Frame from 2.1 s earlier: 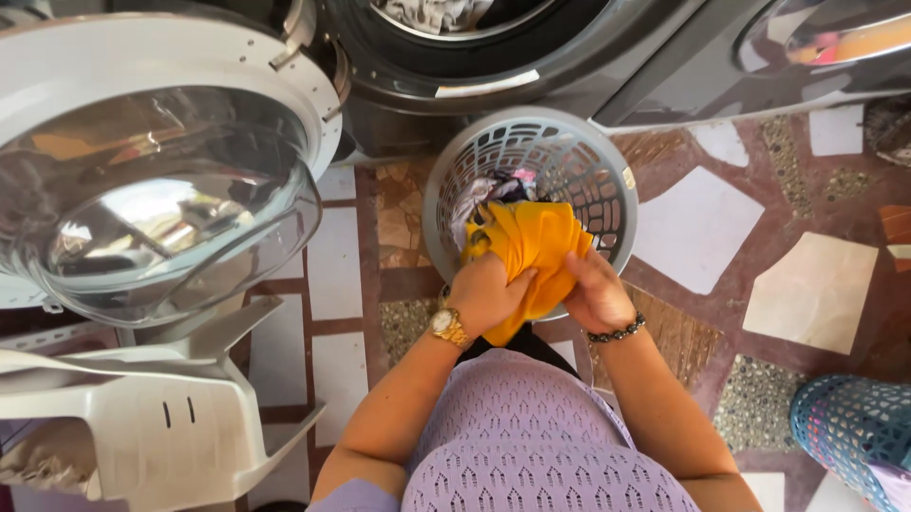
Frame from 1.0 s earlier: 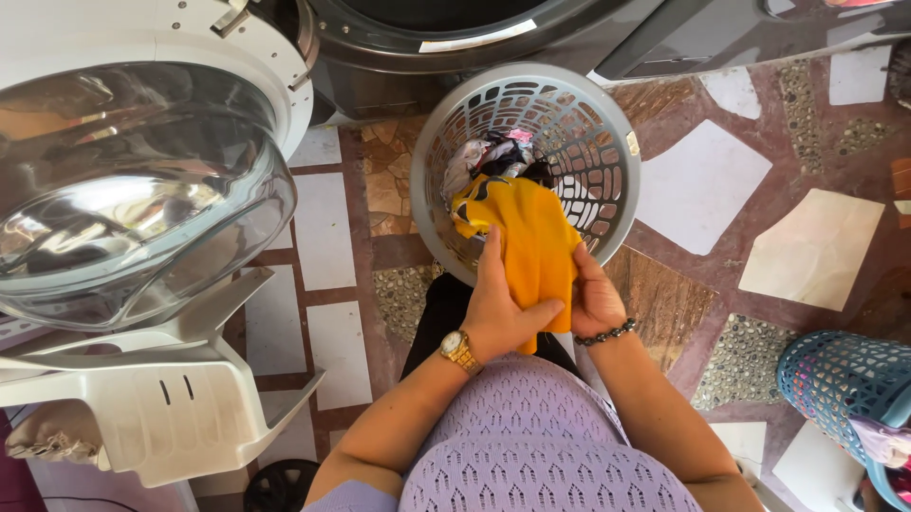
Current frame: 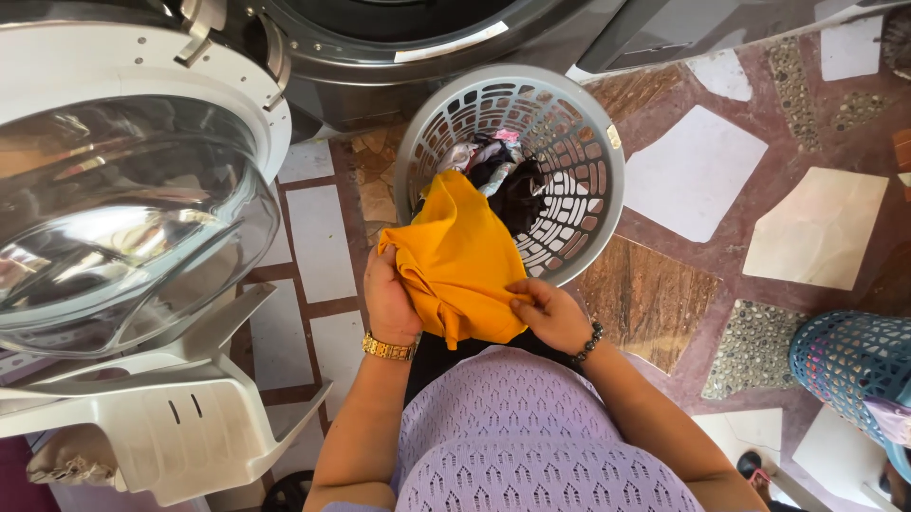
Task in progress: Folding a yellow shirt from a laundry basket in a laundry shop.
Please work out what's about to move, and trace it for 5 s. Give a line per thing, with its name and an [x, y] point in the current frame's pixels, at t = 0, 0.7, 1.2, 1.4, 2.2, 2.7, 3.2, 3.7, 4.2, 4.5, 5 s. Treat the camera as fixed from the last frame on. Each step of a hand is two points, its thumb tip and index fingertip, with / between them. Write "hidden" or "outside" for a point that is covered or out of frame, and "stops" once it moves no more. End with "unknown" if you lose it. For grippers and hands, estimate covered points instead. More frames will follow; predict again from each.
yellow printed shirt: [458, 263] [463, 235] [516, 232] [552, 209] [521, 223] [508, 221] [515, 258] [530, 244] [559, 249] [584, 247] [551, 241]
left hand: [390, 250]/[388, 233] [398, 220]/[391, 204] [442, 226]/[480, 224] [446, 194]/[489, 204] [446, 224]/[456, 176] [480, 266]/[485, 247] [487, 253]/[499, 228] [452, 255]/[421, 247] [446, 259]/[434, 235] [455, 301]/[443, 279] [370, 224]/[360, 207]
right hand: [515, 308]/[511, 292] [560, 220]/[551, 217] [564, 238]/[531, 212] [569, 273]/[551, 233] [575, 288]/[548, 257] [528, 278]/[518, 209] [540, 259]/[548, 247] [600, 233]/[623, 224] [664, 209]/[682, 201] [717, 211]/[737, 202] [726, 225]/[755, 205]

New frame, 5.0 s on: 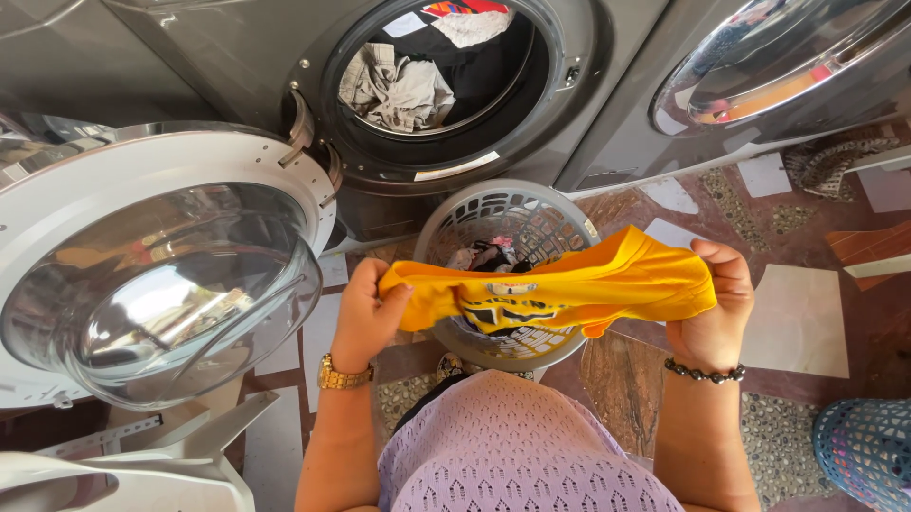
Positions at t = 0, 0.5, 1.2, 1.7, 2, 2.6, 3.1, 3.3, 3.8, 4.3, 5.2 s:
yellow printed shirt: [552, 292] [528, 291] [534, 315] [445, 288] [500, 269] [496, 300] [508, 329] [517, 341] [543, 302] [531, 306] [548, 277]
left hand: [403, 290]/[395, 277] [372, 271]/[378, 256] [539, 344]/[506, 261] [468, 297]/[454, 266] [511, 353]/[485, 284] [459, 280]/[467, 275] [503, 352]/[500, 347] [504, 337]/[492, 324] [538, 368]/[528, 318] [514, 280]/[504, 278] [474, 267]/[477, 268]
right hand: [682, 269]/[699, 252] [676, 261]/[682, 247] [529, 320]/[530, 292] [490, 374]/[492, 297] [517, 306]/[509, 309] [493, 399]/[483, 349] [547, 308]/[532, 311] [551, 325]/[531, 327] [599, 302]/[565, 299] [541, 348]/[533, 320] [611, 267]/[619, 250]

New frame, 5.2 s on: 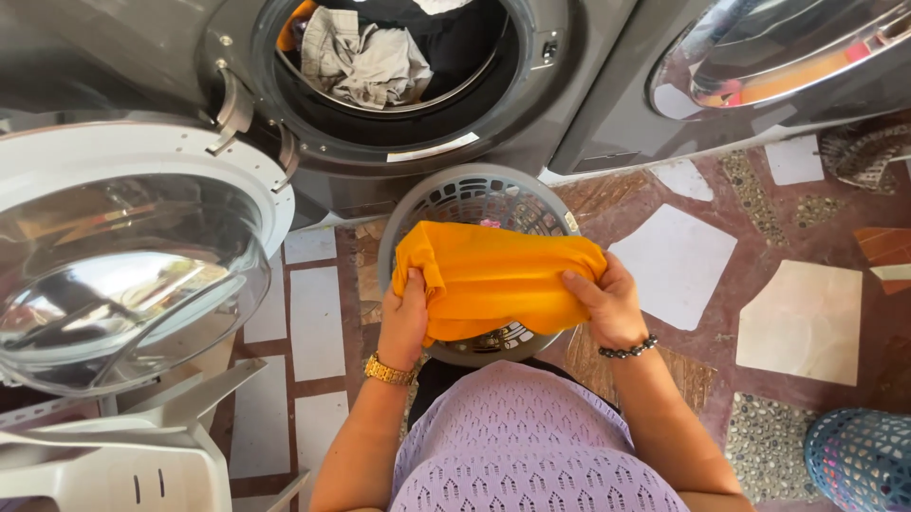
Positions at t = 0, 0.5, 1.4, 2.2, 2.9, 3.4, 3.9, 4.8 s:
yellow printed shirt: [495, 279] [508, 265] [533, 273] [544, 268] [526, 268] [479, 271] [500, 270] [490, 255]
left hand: [413, 265]/[424, 263] [374, 262]/[370, 262] [516, 316]/[485, 254] [546, 318]/[504, 230] [492, 312]/[475, 268] [488, 295]/[450, 247] [470, 289]/[470, 274] [330, 268]/[335, 259]
right hand: [565, 272]/[578, 252] [651, 244]/[668, 227] [548, 295]/[539, 292] [513, 317]/[511, 310] [535, 309]/[524, 288] [537, 307]/[533, 312] [533, 294]/[533, 271] [679, 244]/[682, 240]

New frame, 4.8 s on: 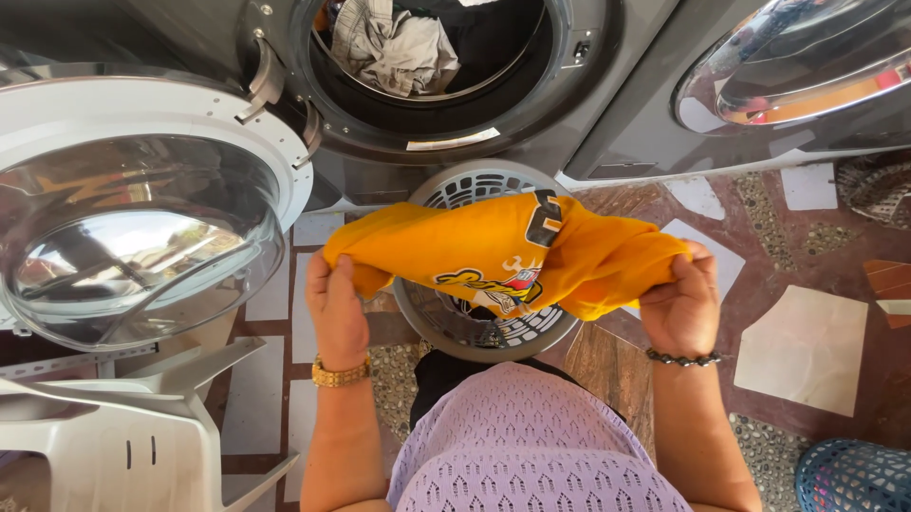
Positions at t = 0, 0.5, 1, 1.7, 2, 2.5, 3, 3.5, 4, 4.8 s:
yellow printed shirt: [501, 256] [537, 304] [490, 304] [515, 301] [474, 283] [420, 273] [508, 300] [524, 267] [519, 274] [576, 284]
left hand: [342, 255]/[347, 247] [502, 322]/[502, 296] [474, 301]/[488, 286] [473, 291]/[466, 271] [449, 278]/[424, 257] [444, 282]/[425, 246] [461, 297]/[452, 261] [443, 282]/[437, 257] [539, 348]/[508, 277] [572, 365]/[528, 271]
right hand: [689, 260]/[692, 257] [556, 311]/[566, 290] [548, 335]/[561, 267] [540, 332]/[537, 287] [503, 361]/[504, 308] [540, 299]/[532, 277] [611, 258]/[601, 271] [638, 257]/[622, 265] [502, 344]/[499, 347] [585, 301]/[577, 271]

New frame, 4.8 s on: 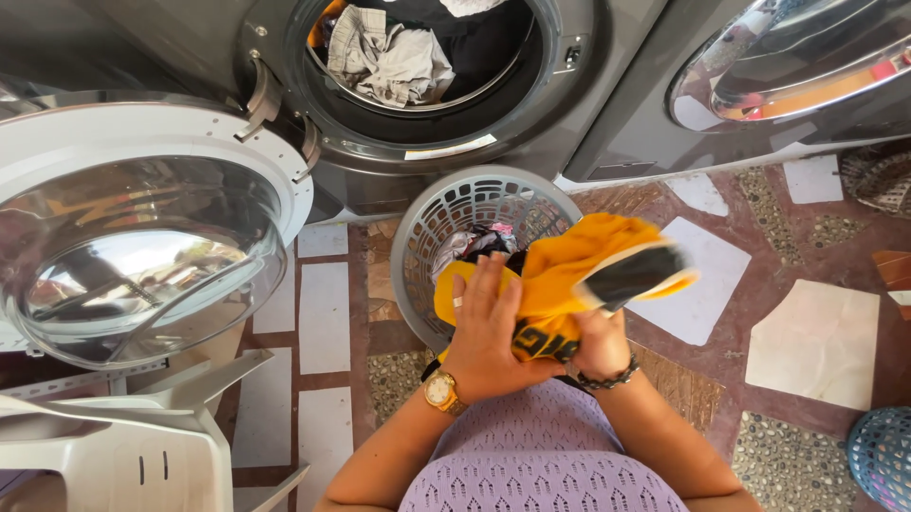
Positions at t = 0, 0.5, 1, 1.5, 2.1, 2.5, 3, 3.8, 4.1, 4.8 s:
yellow printed shirt: [572, 284] [609, 290] [584, 283] [536, 275] [490, 265] [551, 292] [545, 273] [531, 321] [510, 325] [331, 323]
left hand: [569, 365]/[519, 272] [549, 362]/[530, 303] [475, 299]/[470, 275] [387, 257]/[384, 228] [468, 357]/[500, 349] [505, 327]/[489, 268] [483, 291]/[486, 255] [534, 335]/[531, 269] [511, 303]/[524, 260] [393, 328]/[403, 295]
right hand: [583, 301]/[575, 272] [654, 293]/[636, 272] [661, 277]/[689, 255] [681, 280]/[698, 271] [572, 305]/[527, 279] [542, 335]/[543, 315] [533, 322]/[539, 296] [585, 310]/[545, 283] [516, 370]/[513, 339] [458, 380]/[440, 338]

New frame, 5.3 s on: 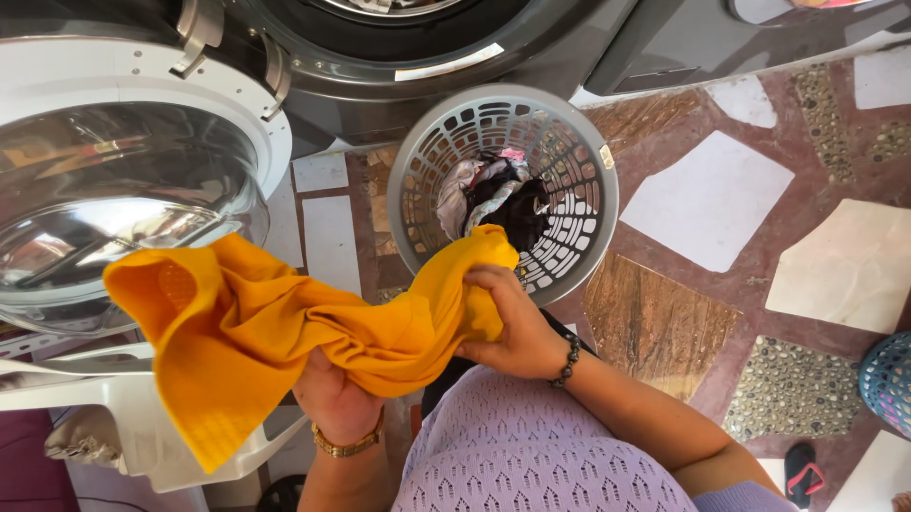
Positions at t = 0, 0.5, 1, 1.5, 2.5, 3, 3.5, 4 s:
yellow printed shirt: [316, 327] [415, 254] [472, 304] [470, 304] [482, 283] [518, 224] [636, 232] [521, 171]
left hand: [333, 333]/[344, 302] [405, 267]/[400, 260] [426, 331]/[445, 326] [434, 329]/[446, 342] [417, 291]/[440, 300] [575, 258]/[567, 262] [643, 334]/[608, 167] [507, 172]/[504, 140]
right hand: [456, 352]/[463, 278] [472, 359]/[464, 376] [467, 327]/[450, 312] [472, 321]/[461, 308] [545, 278]/[541, 281] [547, 289]/[563, 230] [669, 222]/[634, 210] [576, 257]/[603, 159]

